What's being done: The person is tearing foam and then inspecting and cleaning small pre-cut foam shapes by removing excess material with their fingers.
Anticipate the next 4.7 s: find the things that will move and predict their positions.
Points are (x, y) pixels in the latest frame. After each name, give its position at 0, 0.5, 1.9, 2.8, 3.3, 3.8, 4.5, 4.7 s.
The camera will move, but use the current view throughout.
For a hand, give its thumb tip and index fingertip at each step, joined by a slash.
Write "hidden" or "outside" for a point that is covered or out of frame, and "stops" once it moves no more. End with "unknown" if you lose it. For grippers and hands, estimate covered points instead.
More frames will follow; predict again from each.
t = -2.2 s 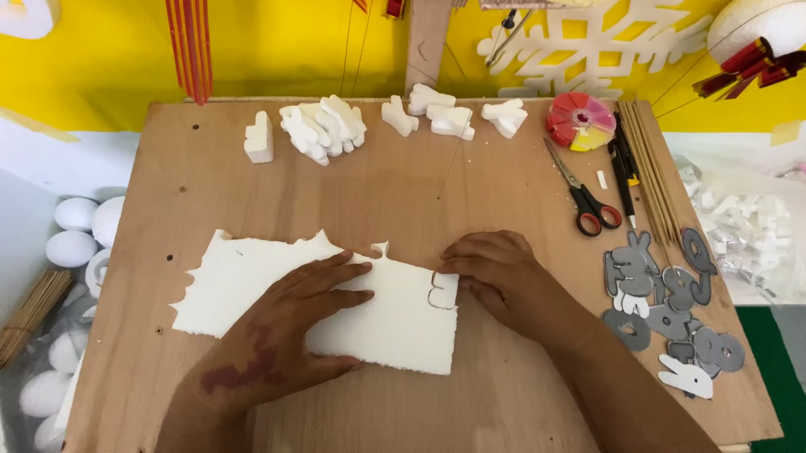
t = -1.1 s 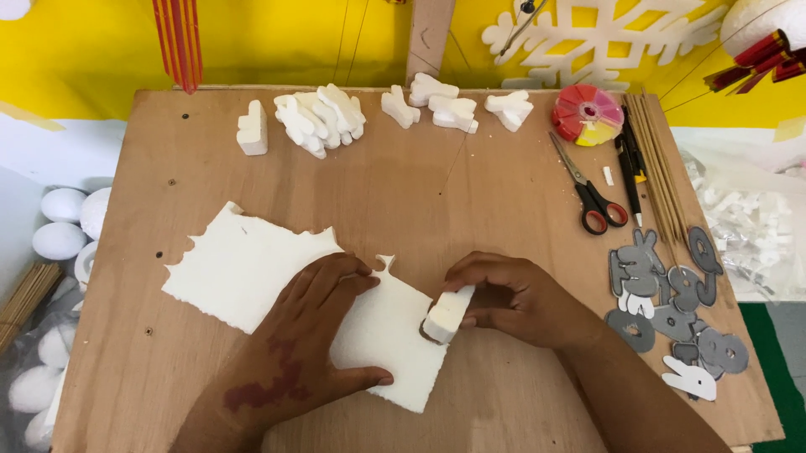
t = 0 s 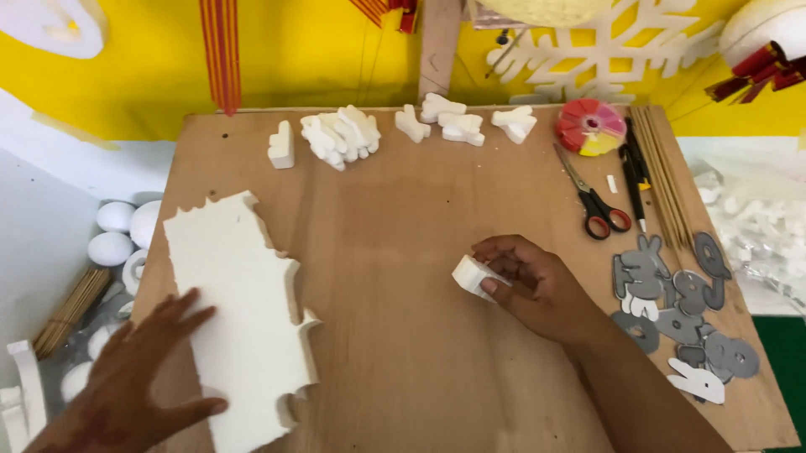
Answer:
large white foam sheet with jagged edge: (237, 321) (214, 295) stops
small white foam letter F: (479, 277) (494, 282) (471, 267) (468, 232) (464, 218) stops
left hand: (222, 408)/(211, 306) (359, 402)/(354, 335) (417, 326)/(417, 295) (447, 281)/(460, 253) (449, 286)/(455, 248) (451, 291)/(448, 244) (447, 278)/(452, 240) (450, 279)/(454, 241)
right hand: (485, 282)/(476, 254) (488, 306)/(471, 260) (465, 308)/(471, 236) (467, 264)/(466, 211) (460, 250)/(470, 195) stops

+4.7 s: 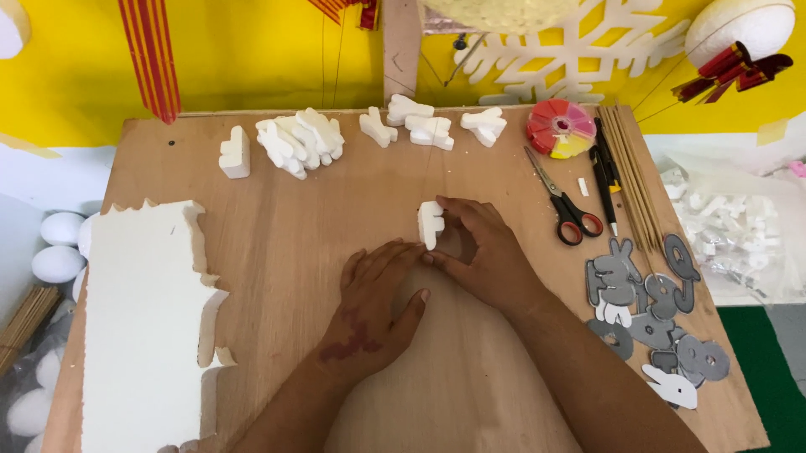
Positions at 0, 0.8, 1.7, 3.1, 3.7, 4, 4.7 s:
left hand: (420, 296)/(423, 253) (419, 300)/(419, 251) (419, 298)/(420, 252) (423, 296)/(421, 252) (424, 296)/(422, 251) (424, 295)/(422, 251) (407, 289)/(398, 248)

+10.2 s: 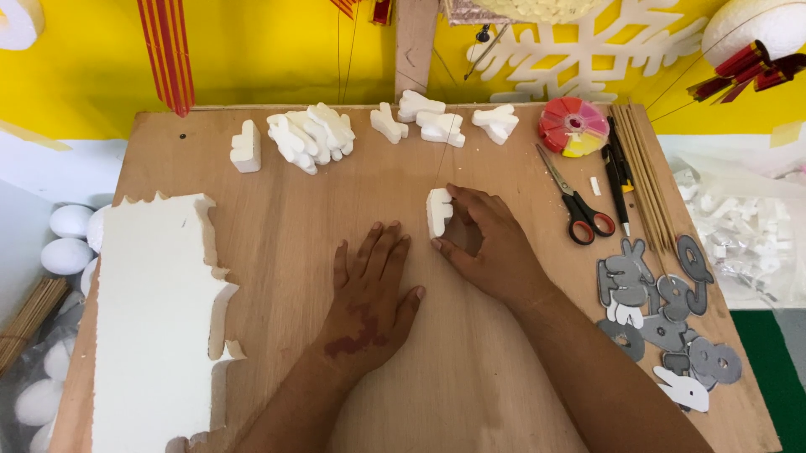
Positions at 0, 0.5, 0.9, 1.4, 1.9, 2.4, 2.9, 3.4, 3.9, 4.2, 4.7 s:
left hand: (419, 287)/(409, 242) (418, 286)/(408, 242) (420, 286)/(408, 242) (418, 287)/(408, 242) (418, 287)/(409, 242) (418, 287)/(408, 242) (417, 287)/(407, 242) (391, 226)/(395, 204) (412, 218)/(408, 202) (427, 234)/(412, 215) (430, 230)/(414, 214)

